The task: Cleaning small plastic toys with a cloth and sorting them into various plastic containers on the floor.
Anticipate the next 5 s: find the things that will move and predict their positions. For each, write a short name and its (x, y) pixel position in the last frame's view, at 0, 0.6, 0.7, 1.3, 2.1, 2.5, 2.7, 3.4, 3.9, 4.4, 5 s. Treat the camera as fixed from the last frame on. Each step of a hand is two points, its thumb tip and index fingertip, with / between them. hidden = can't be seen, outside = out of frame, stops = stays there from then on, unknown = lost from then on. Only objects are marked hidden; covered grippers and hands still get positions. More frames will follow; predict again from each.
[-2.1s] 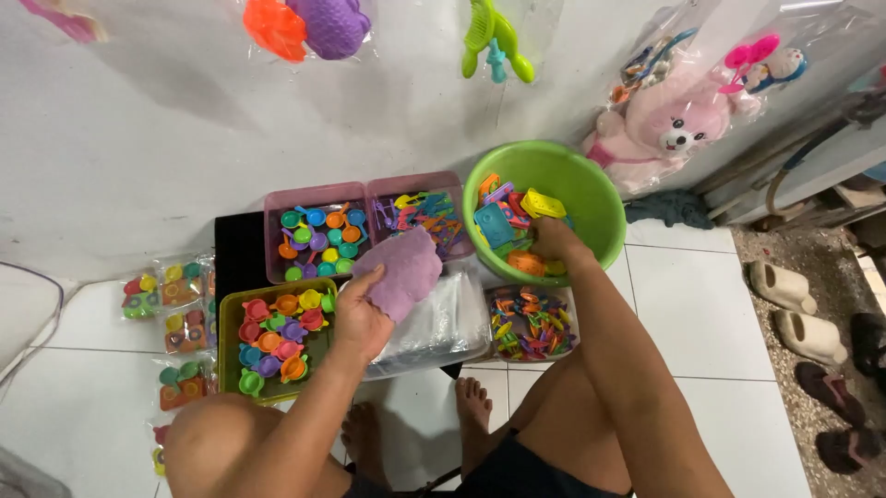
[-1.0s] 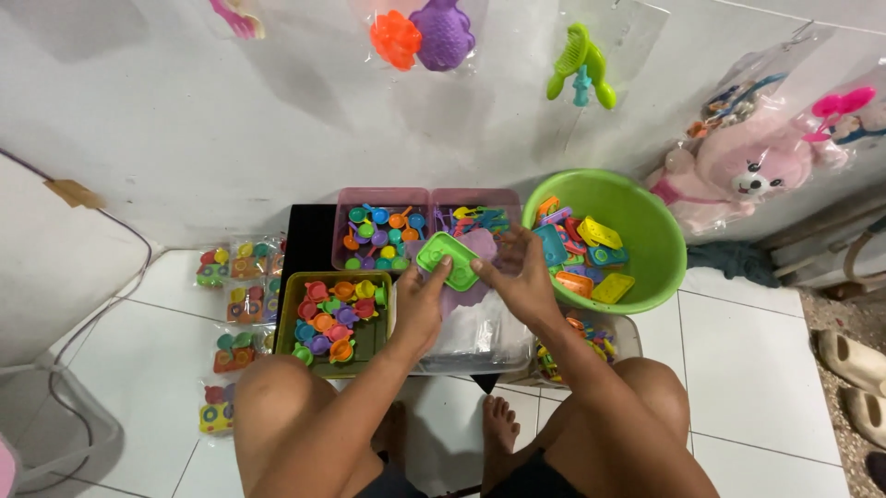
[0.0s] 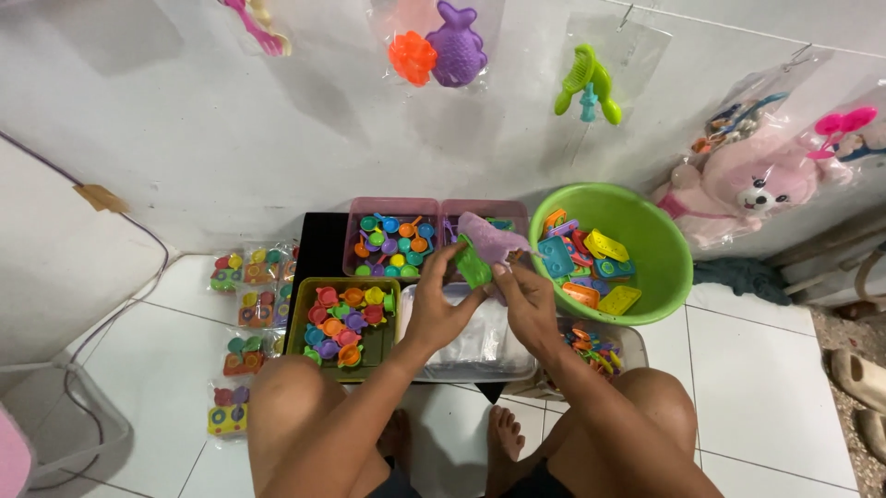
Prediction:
purple cleaning cloth: (490, 239) (479, 242) (479, 240) (495, 248) (463, 261) (466, 272) (455, 271) (470, 270) (474, 273) (458, 281) (467, 273)
green toy stove: (473, 264) (472, 269) (466, 264) (478, 274) (447, 270) (433, 267) (428, 266) (432, 273) (448, 281) (424, 274) (434, 288)
left hand: (493, 289)/(466, 243) (470, 272)/(464, 245) (464, 265)/(473, 243) (460, 268)/(480, 276) (446, 261)/(442, 257) (411, 255)/(430, 264) (413, 260)/(433, 270) (414, 255)/(443, 249) (439, 265)/(451, 251) (421, 250)/(431, 251) (419, 282)/(442, 258)
right hand: (495, 266)/(489, 296) (497, 260)/(493, 293) (497, 264)/(489, 295) (498, 274)/(492, 297) (458, 293)/(462, 308) (453, 306)/(462, 326) (450, 309)/(459, 330) (458, 304)/(463, 325) (469, 299)/(467, 328) (447, 317)/(455, 336) (451, 305)/(459, 325)

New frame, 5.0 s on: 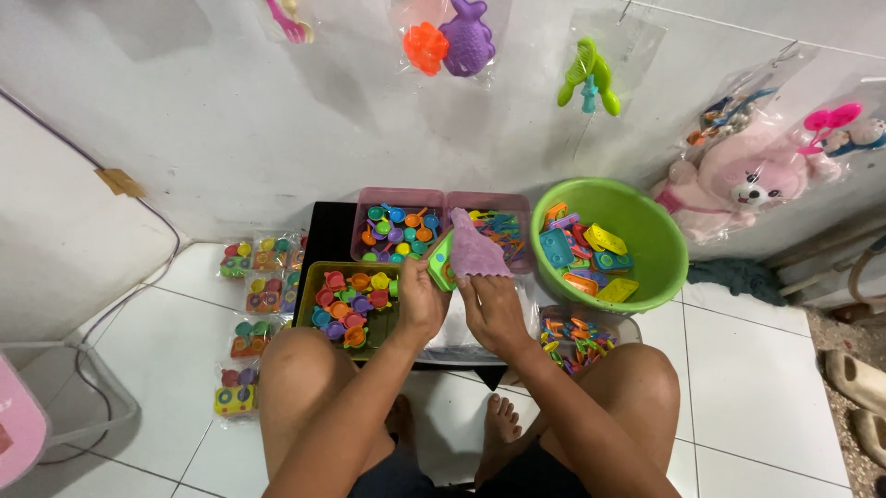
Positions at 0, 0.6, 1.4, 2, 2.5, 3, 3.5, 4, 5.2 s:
purple cleaning cloth: (473, 250) (480, 241) (482, 243) (482, 244) (463, 260) (453, 263) (452, 263) (465, 257) (495, 243)
green toy stove: (442, 263) (453, 277) (459, 263) (449, 265) (421, 254) (422, 256) (417, 253) (425, 258) (462, 268)
left hand: (427, 257)/(451, 235) (450, 256)/(465, 240) (455, 252)/(460, 233) (446, 244)/(448, 224) (396, 236)/(417, 233) (395, 234)/(426, 240) (388, 231)/(423, 235) (387, 240)/(416, 232) (453, 252)/(457, 228)
right hand: (457, 280)/(464, 300) (464, 270)/(468, 285) (477, 263)/(479, 293) (462, 276)/(469, 291) (449, 295)/(452, 305) (444, 296)/(446, 310) (441, 293)/(452, 312) (450, 284)/(457, 305) (484, 259)/(483, 277)

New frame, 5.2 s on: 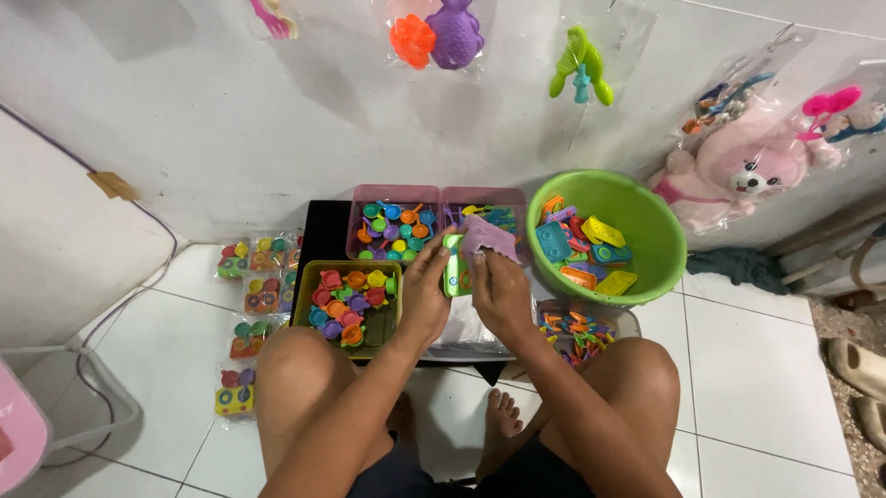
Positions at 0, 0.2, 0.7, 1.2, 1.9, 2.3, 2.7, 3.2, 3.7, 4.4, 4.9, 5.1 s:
purple cleaning cloth: (487, 239) (484, 234) (484, 241) (485, 239) (474, 254) (480, 237) (479, 239) (474, 246) (460, 258) (460, 252) (476, 246) (480, 245)
green toy stove: (455, 266) (460, 260) (463, 270) (461, 256) (444, 249) (452, 257) (449, 258) (436, 250) (422, 246) (436, 283) (450, 268) (452, 264)
left hand: (446, 250)/(450, 226) (455, 251)/(455, 225) (471, 265)/(463, 232) (465, 263)/(471, 240) (429, 243)/(440, 231) (438, 249)/(448, 237) (444, 247)/(448, 236) (420, 239)/(430, 230) (402, 240)/(411, 234) (430, 243)/(440, 245) (443, 257)/(453, 251) (448, 255)/(456, 245)
right hand: (477, 256)/(476, 274) (480, 255)/(478, 276) (480, 257)/(478, 281) (478, 261)/(476, 274) (472, 261)/(473, 292) (473, 257)/(477, 276) (463, 266)/(465, 281) (461, 270)/(461, 281) (445, 286)/(442, 286) (442, 284)/(442, 281) (465, 266)/(465, 265) (471, 263)/(470, 265)

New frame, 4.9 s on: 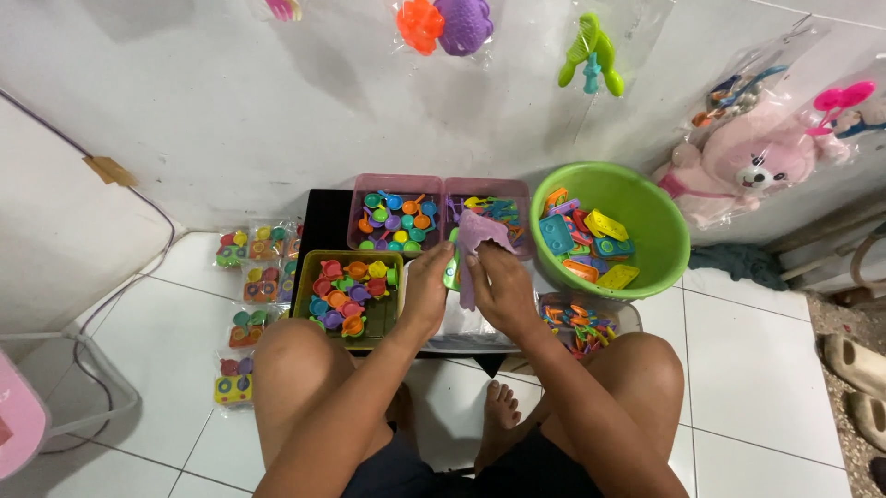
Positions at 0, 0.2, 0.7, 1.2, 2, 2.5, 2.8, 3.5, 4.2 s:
purple cleaning cloth: (479, 238) (484, 236) (479, 237) (477, 237) (472, 239) (471, 235) (483, 234) (474, 238) (457, 247)
green toy stove: (451, 260) (454, 256) (447, 254) (446, 253) (453, 253) (444, 254) (447, 254) (442, 262) (426, 256)
left hand: (444, 249)/(455, 243) (450, 246)/(458, 236) (462, 265)/(462, 242) (459, 263)/(454, 246) (455, 261)/(451, 254) (446, 251)/(444, 251) (444, 253)/(448, 245) (432, 238)/(452, 234) (410, 225)/(443, 235)
right hand: (468, 258)/(467, 257) (474, 255)/(473, 257) (467, 260)/(465, 262) (467, 259)/(468, 265) (473, 257)/(472, 283) (460, 263)/(463, 283) (469, 254)/(469, 268) (460, 267)/(462, 282) (445, 287)/(443, 286)

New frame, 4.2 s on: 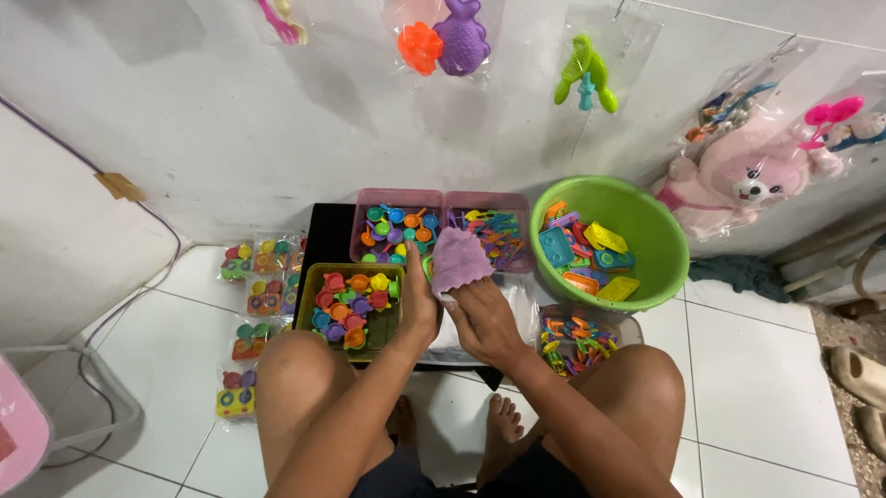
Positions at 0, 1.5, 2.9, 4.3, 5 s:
purple cleaning cloth: (458, 260) (480, 246) (472, 252) stops
green toy stove: (428, 268) (448, 278) (446, 272) (439, 254) (444, 262)
left hand: (413, 239)/(445, 248) (424, 241)/(453, 268) (434, 251)/(429, 242) (421, 249)/(427, 257) (423, 256)/(432, 256)
right hand: (447, 299)/(445, 297) (469, 275)/(464, 274) (464, 279)/(462, 280) (460, 285)/(460, 309) (458, 291)/(459, 292)

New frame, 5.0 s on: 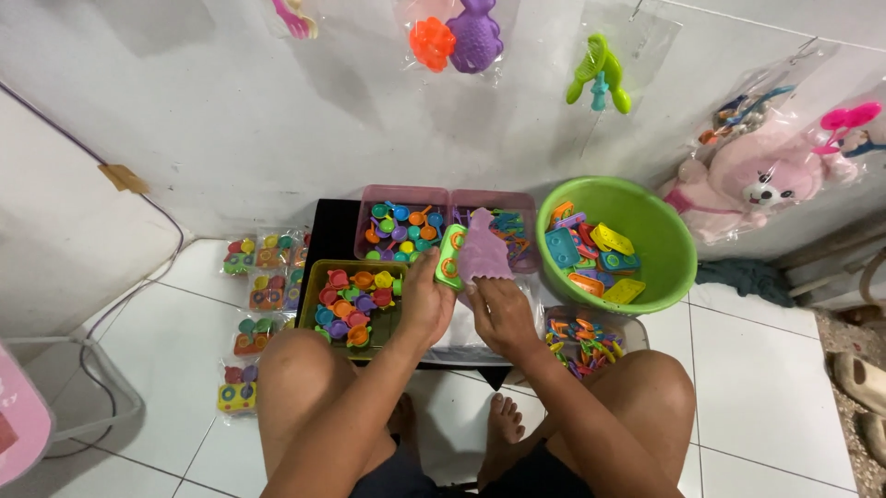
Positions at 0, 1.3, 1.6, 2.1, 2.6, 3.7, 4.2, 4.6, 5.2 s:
purple cleaning cloth: (483, 250) (494, 297) (478, 282) (450, 246) (418, 241) (405, 245) (409, 245) (441, 256) (457, 261)
green toy stove: (451, 256) hidden (466, 325) stops
yellow toy utensil set: hidden hidden hidden hidden hidden hidden (486, 222) (474, 251) (502, 254)
left hand: (431, 250)/(441, 250) (495, 304)/(489, 298) (450, 263)/(459, 261) (418, 257)/(428, 240) (391, 240)/(408, 228) (374, 232)/(389, 225) (403, 229)/(406, 226) (436, 246)/(438, 246) (452, 250)/(439, 265)
right hand: (467, 286)/(467, 286) (521, 268)/(518, 277) (513, 273)/(513, 270) (481, 268)/(489, 238) (493, 246)/(496, 228) (475, 241)/(477, 240) (508, 202)/(505, 205) (473, 231)/(476, 229) (486, 243)/(494, 246)

